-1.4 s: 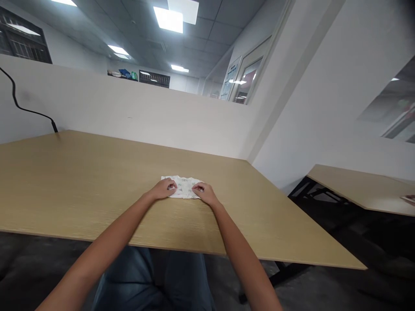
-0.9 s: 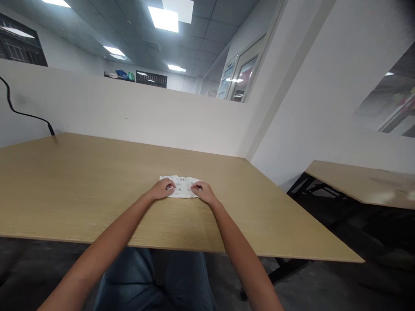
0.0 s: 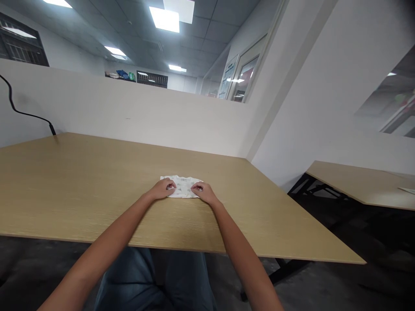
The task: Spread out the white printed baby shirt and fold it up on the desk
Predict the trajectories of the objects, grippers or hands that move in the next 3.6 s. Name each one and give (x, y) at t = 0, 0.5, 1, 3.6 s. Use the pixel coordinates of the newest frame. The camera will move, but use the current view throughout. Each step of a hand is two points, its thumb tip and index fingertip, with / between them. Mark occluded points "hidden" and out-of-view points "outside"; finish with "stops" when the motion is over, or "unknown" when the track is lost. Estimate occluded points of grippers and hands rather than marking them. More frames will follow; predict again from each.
white printed baby shirt: (183, 187) (183, 187) (183, 187) (159, 272)
left hand: (174, 189)/(175, 189) (173, 190)/(175, 189) (173, 190)/(175, 189) (163, 258)/(168, 250)
right hand: (192, 189)/(191, 190) (192, 190)/(190, 190) (192, 190)/(191, 190) (168, 252)/(163, 242)

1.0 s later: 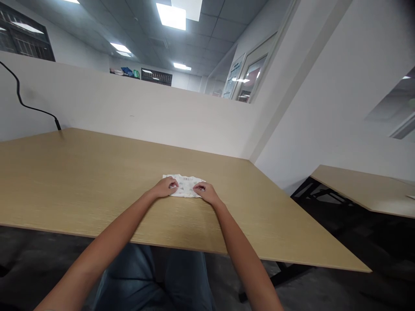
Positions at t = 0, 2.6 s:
white printed baby shirt: (185, 186) (159, 270)
left hand: (176, 189)/(178, 188) (163, 255)/(168, 247)
right hand: (195, 189)/(193, 190) (169, 250)/(164, 240)

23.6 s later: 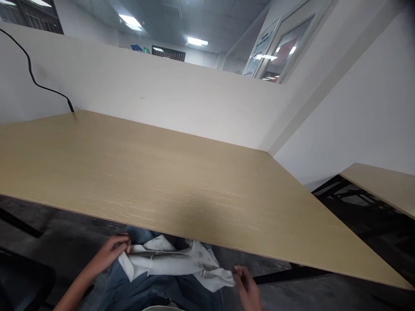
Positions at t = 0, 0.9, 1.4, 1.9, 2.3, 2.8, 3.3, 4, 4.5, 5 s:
white printed baby shirt: (176, 262) (186, 278) (188, 269) (194, 190) (192, 183) (192, 183) (202, 183) (198, 185) (197, 183) (199, 181)
left hand: (130, 241)/(126, 253) (130, 241)/(130, 244) (113, 220)/(118, 217) (164, 154)/(162, 158) (165, 159)/(161, 161) (162, 161)/(158, 164) (202, 153)/(198, 156) (178, 165)/(176, 169) (182, 177)/(181, 179) (178, 176)/(186, 169)
right hand: (234, 269)/(232, 271) (248, 281)/(241, 288) (279, 265)/(273, 271) (236, 176)/(235, 185) (227, 170)/(227, 176) (229, 176)/(230, 180) (230, 171)/(231, 176) (227, 163)/(220, 162) (221, 182)/(224, 183) (225, 181)/(223, 177)

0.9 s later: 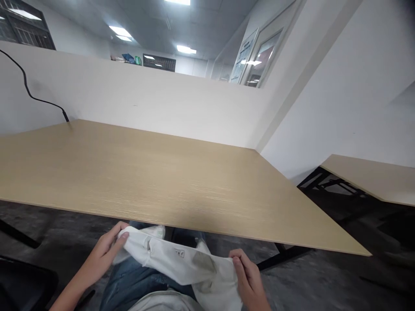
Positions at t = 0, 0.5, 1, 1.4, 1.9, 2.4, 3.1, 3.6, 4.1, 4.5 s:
white printed baby shirt: (182, 264) (182, 254) (188, 188) (186, 182) (185, 182) (195, 181) (191, 182) (190, 181) stops
left hand: (129, 233)/(130, 237) (114, 213)/(118, 212) (158, 156)/(156, 160) (160, 162)/(156, 164) (157, 163)/(153, 166) (191, 153)/(189, 156) (171, 166)/(170, 169) (175, 175)/(175, 178) (171, 174)/(178, 168) (170, 168)/(173, 169)
right hand: (233, 258)/(228, 266) (255, 241)/(253, 247) (224, 172)/(224, 180) (217, 168)/(218, 173) (219, 173)/(220, 176) (220, 168)/(221, 173) (214, 161)/(208, 161) (210, 178)/(214, 179) (214, 177)/(213, 174) (220, 175)/(220, 175)

